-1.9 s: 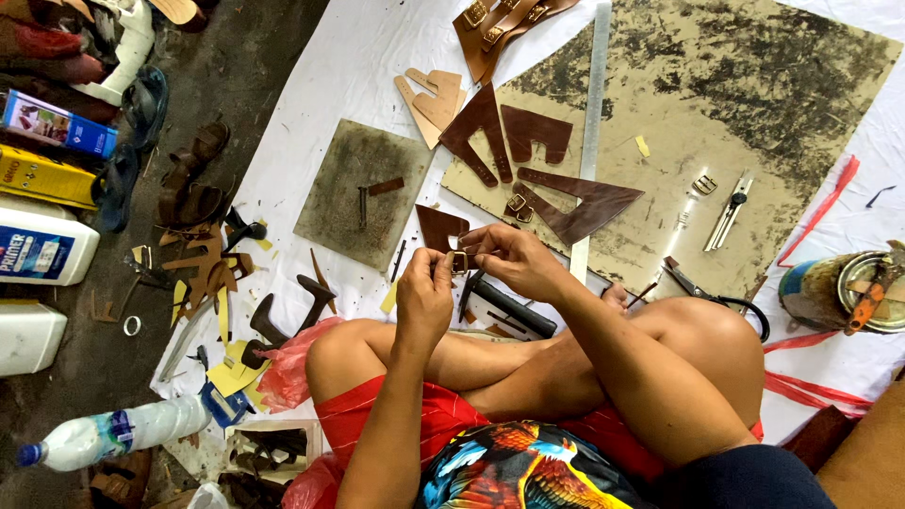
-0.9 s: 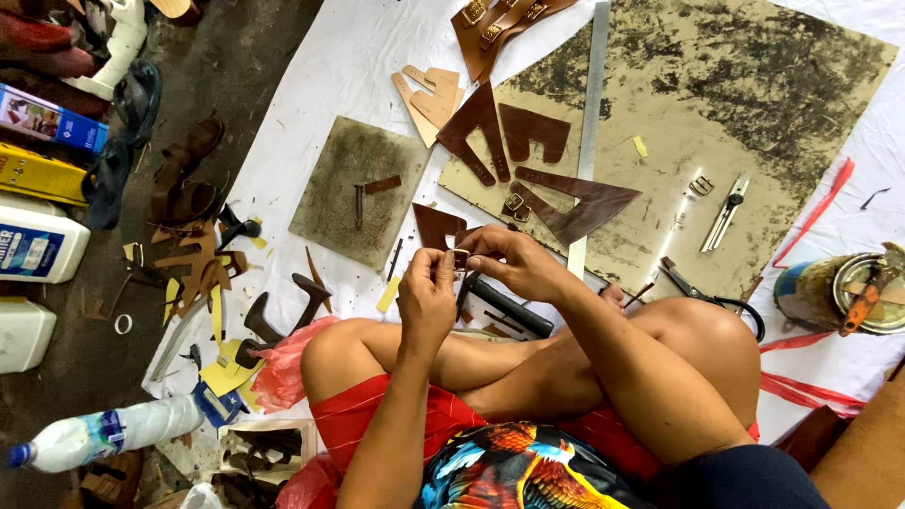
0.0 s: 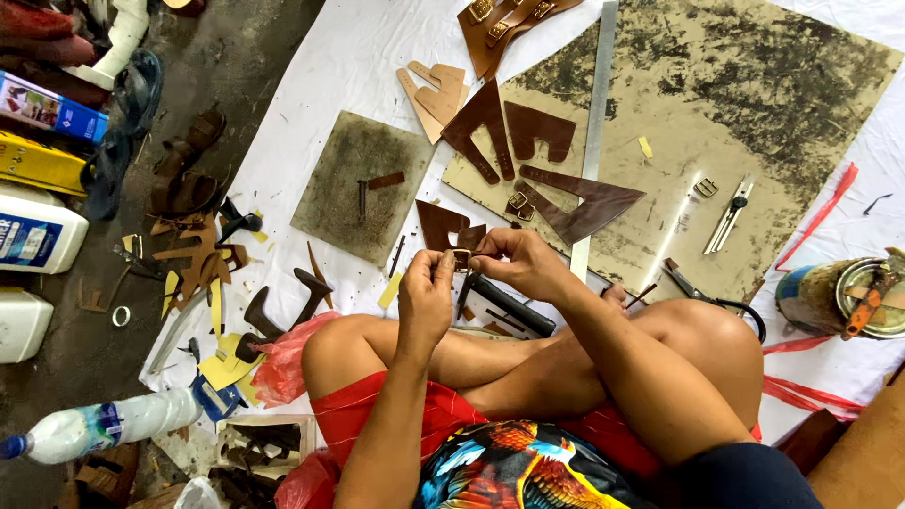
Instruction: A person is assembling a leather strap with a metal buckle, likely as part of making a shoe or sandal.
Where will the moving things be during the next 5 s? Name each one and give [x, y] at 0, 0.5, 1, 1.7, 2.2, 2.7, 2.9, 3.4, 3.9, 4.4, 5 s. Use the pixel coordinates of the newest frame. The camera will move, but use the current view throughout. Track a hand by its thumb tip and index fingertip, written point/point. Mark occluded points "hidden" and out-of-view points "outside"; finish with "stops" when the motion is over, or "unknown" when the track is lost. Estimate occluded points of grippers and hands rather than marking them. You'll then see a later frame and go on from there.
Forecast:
brass buckle: [461, 260] [458, 255] [441, 255] [448, 255] [454, 258] [455, 259] [455, 267] [455, 270] [454, 266] stops
left hand: [448, 254]/[452, 270] [461, 259]/[457, 261] [441, 254]/[440, 256] [451, 254]/[449, 255] [456, 257]/[454, 256] [453, 259]/[446, 255] [446, 274]/[455, 277] [448, 274]/[451, 276] [452, 270]/[441, 269] [448, 266]/[446, 271] [472, 267]/[468, 266]
right hand: [472, 265]/[480, 268] [470, 262]/[478, 267] [487, 230]/[480, 227] [465, 272]/[458, 228] [467, 259]/[460, 247] [472, 253]/[466, 235] [471, 256]/[468, 221] [471, 258]/[460, 247] [464, 276]/[457, 256] [467, 272]/[464, 261] [467, 272]/[465, 269]

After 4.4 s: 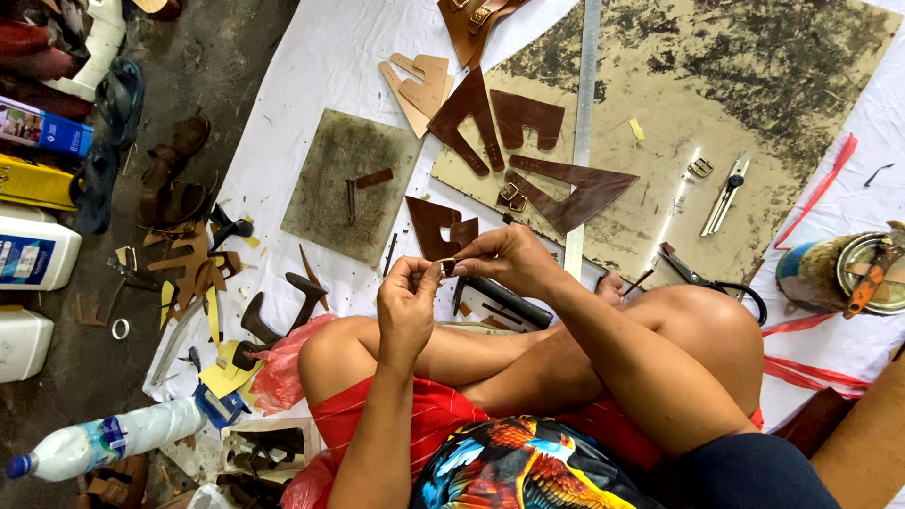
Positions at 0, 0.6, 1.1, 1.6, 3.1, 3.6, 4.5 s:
brass buckle: [444, 267] [449, 262] [451, 269] [447, 265] [457, 274] [475, 244] [504, 195]
short brown leather strap: [455, 263] [456, 262] [461, 266] [457, 264] [463, 274] [484, 243] [517, 194]
left hand: [436, 263]/[435, 269] [461, 264]/[457, 262] [452, 260]/[455, 271] [458, 265]/[457, 275] [452, 270]/[446, 267] [460, 240]/[452, 238] [421, 183]/[410, 174]
right hand: [456, 269]/[452, 258] [456, 269]/[454, 266] [460, 265]/[460, 271] [461, 257]/[461, 265] [466, 276]/[462, 281] [486, 251]/[495, 253] [479, 294]/[491, 290]

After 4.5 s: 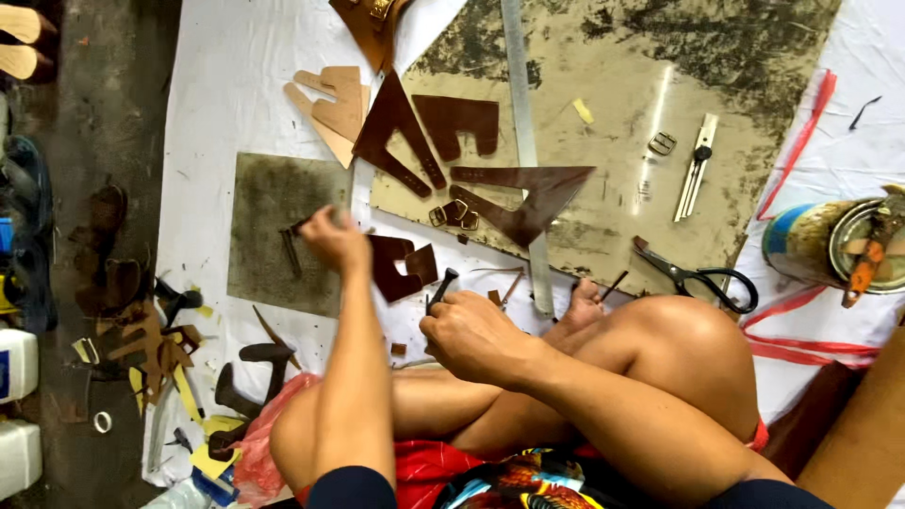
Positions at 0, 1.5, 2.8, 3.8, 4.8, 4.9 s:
brass buckle: [662, 144] hidden [361, 305] [359, 282] [391, 285] [390, 284]
short brown leather strap: [301, 226] hidden hidden [361, 350] [382, 352] [380, 351]
right hand: [425, 346]/[437, 340] [561, 199]/[570, 191] [409, 307]/[399, 305] [405, 315]/[385, 317] [404, 316]/[386, 299] [404, 316]/[387, 303]

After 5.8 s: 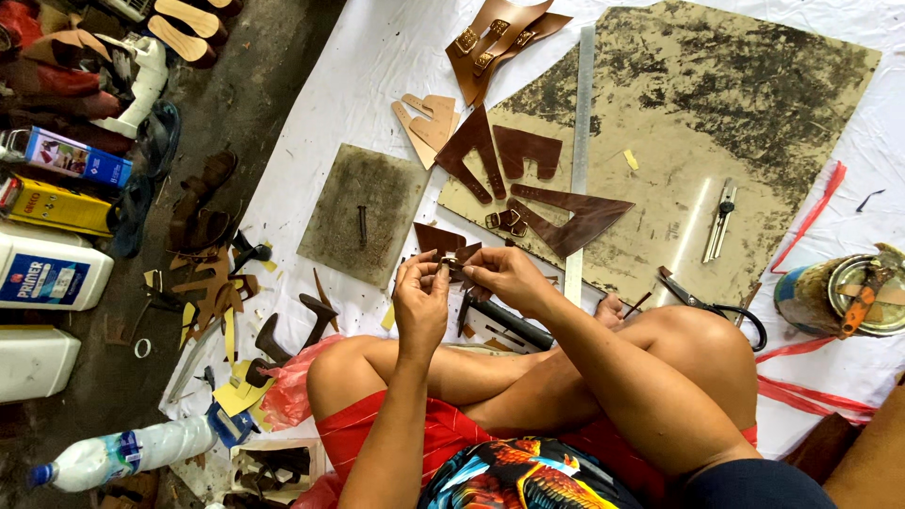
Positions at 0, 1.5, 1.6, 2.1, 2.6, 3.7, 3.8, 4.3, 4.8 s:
left hand: [444, 268]/[442, 272] [454, 272]/[459, 271] [454, 272]/[459, 271] [457, 273]/[460, 275] [459, 275]/[460, 266] [461, 279]/[449, 254] [467, 283]/[447, 250] [461, 284]/[436, 241] [452, 269]/[451, 273]
right hand: [466, 271]/[460, 270] [472, 276]/[469, 269] [471, 277]/[469, 267] [471, 279]/[475, 275] [468, 279]/[466, 265] [466, 271]/[464, 252] [465, 270]/[463, 249] [467, 268]/[467, 268] [469, 264]/[466, 259]

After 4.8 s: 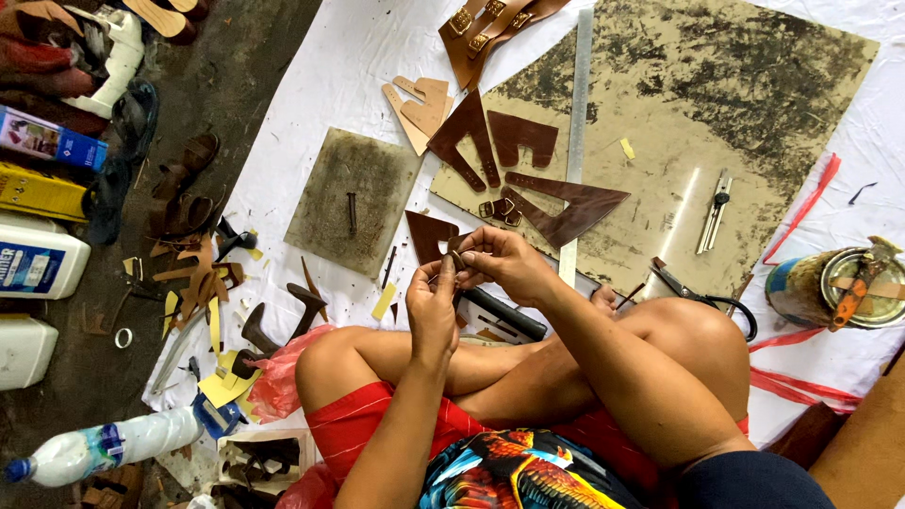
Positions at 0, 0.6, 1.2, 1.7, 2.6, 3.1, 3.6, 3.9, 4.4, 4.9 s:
brass buckle: [455, 260] [451, 264] [448, 273] [445, 276] [431, 295] [448, 275] [436, 279] stops
short brown leather strap: [460, 260] [458, 263] [456, 273] [453, 275] [441, 286] [454, 271] stops
left hand: [446, 259]/[445, 263] [439, 259]/[438, 269] [437, 266]/[438, 276] [434, 269]/[431, 282] [426, 299]/[432, 300] [448, 282]/[446, 273] [436, 280]/[436, 278] stops
right hand: [464, 255]/[460, 250] [463, 262]/[459, 254] [460, 274]/[459, 271] [456, 283]/[458, 278] [451, 285]/[456, 289] [458, 275]/[462, 272] [465, 259]/[458, 258] [460, 269]/[451, 273] [461, 271]/[457, 279] [464, 262]/[457, 275]

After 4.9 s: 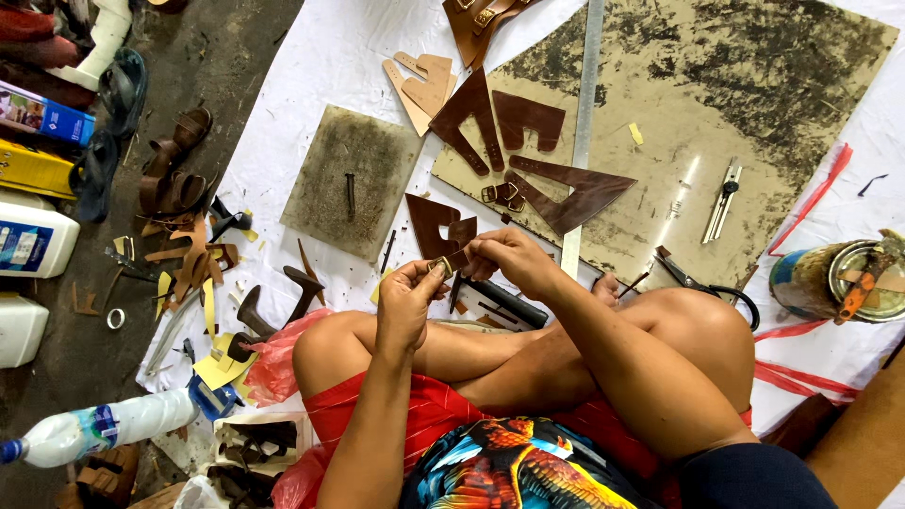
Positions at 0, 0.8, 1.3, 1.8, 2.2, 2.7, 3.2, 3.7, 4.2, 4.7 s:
brass buckle: [441, 267] [441, 265] [446, 269] [451, 271] [447, 273] [444, 271] [443, 262] [438, 267] [451, 286] [444, 276]
left hand: [442, 268]/[443, 267] [441, 262]/[442, 260] [439, 263]/[446, 263] [442, 264]/[450, 267] [439, 266]/[442, 271] [444, 265]/[443, 274] [442, 263]/[444, 274] [444, 271]/[435, 263] [438, 286]/[446, 289] [445, 282]/[434, 274]
right hand: [467, 248]/[460, 261] [452, 261]/[449, 263] [455, 272]/[448, 262] [450, 290]/[448, 285] [454, 282]/[456, 278] [452, 280]/[454, 278] [456, 269]/[450, 273] [453, 269]/[448, 265] [461, 260]/[443, 251] [457, 275]/[447, 272]

